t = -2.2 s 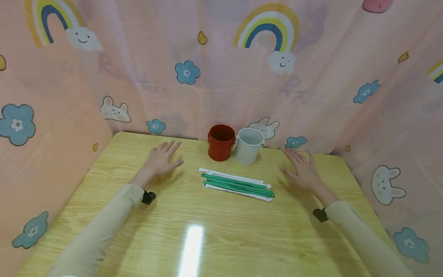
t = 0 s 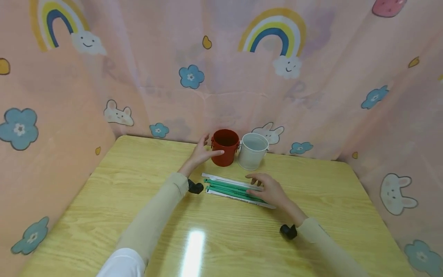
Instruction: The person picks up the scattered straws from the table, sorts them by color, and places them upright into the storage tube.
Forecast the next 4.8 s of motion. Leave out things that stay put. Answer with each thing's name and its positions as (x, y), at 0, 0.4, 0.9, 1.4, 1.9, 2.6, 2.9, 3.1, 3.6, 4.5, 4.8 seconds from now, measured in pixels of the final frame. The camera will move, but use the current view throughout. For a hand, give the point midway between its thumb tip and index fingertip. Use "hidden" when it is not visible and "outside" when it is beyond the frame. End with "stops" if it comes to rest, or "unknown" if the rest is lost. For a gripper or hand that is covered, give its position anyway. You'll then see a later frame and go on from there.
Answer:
green wrapped straw: (242, 193) (242, 193) (242, 193) (242, 193) (242, 192) (242, 192) (242, 190) (243, 190) (248, 188) (253, 170) (250, 162)
right hand: (252, 183) (248, 190) (247, 193) (247, 193) (247, 194) (247, 193) (247, 194) (248, 193) (250, 187) (257, 170) (254, 161)

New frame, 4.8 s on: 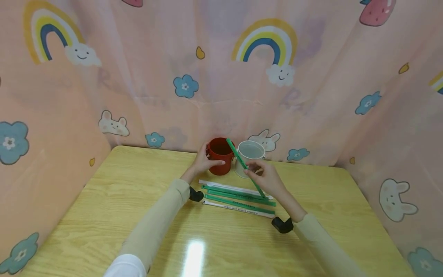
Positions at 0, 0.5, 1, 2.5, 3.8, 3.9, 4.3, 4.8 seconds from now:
green wrapped straw: (246, 169) (239, 157) (236, 141) (234, 135) (233, 141) stops
right hand: (250, 168) (244, 155) (242, 140) (241, 136) (243, 149) (243, 151) (244, 158) (244, 167)

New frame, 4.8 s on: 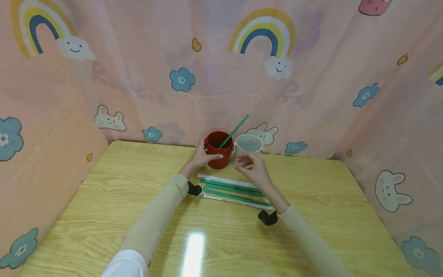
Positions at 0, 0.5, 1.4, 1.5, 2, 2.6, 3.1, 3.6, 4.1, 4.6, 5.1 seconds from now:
green wrapped straw: (237, 198) (237, 198) (237, 198) (237, 198) (237, 198) (239, 197) (244, 189) (246, 180) (244, 165) (241, 142) (242, 127)
right hand: (242, 161) (244, 172) (241, 192) (241, 193) (240, 195) (241, 195) (246, 189) (248, 177) (248, 160) (247, 142) (247, 128)

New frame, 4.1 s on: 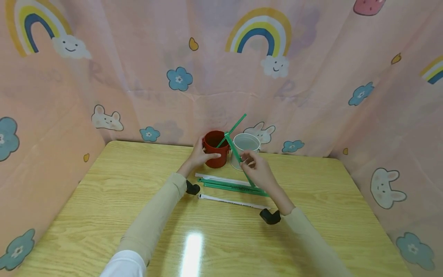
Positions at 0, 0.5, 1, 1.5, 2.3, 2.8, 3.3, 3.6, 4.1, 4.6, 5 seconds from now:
green wrapped straw: (242, 164) (239, 141) (239, 126) (236, 125) (232, 131) (230, 137) stops
right hand: (246, 159) (245, 141) (244, 128) (241, 127) (237, 132) (240, 135) (240, 141) (239, 147) (236, 162) (238, 176) (239, 184)

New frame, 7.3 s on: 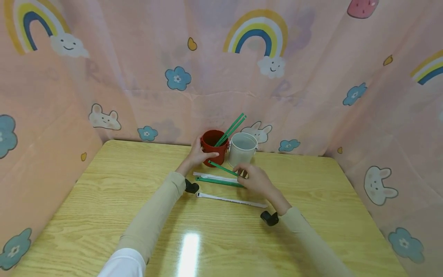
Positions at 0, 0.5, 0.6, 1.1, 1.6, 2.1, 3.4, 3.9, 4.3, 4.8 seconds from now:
green wrapped straw: (239, 176) (238, 166) (237, 163) (233, 144) (231, 133) (232, 127) (229, 132) stops
right hand: (241, 175) (240, 163) (240, 159) (239, 142) (237, 131) (238, 125) (235, 133) (236, 136) (239, 137) (241, 143)

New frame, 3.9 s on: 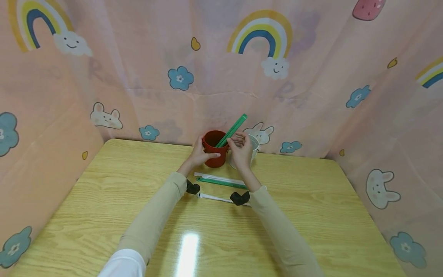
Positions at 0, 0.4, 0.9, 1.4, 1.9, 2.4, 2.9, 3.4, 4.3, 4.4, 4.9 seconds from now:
green wrapped straw: (230, 185) (230, 185) (230, 185) (230, 185) (230, 185) (230, 185) (230, 185) (231, 186) (236, 185) (237, 184) (238, 174)
right hand: (238, 136) (241, 138) (243, 144) (243, 157) (238, 171) (237, 180) (238, 183) (236, 186) (241, 185) (242, 184) (243, 173)

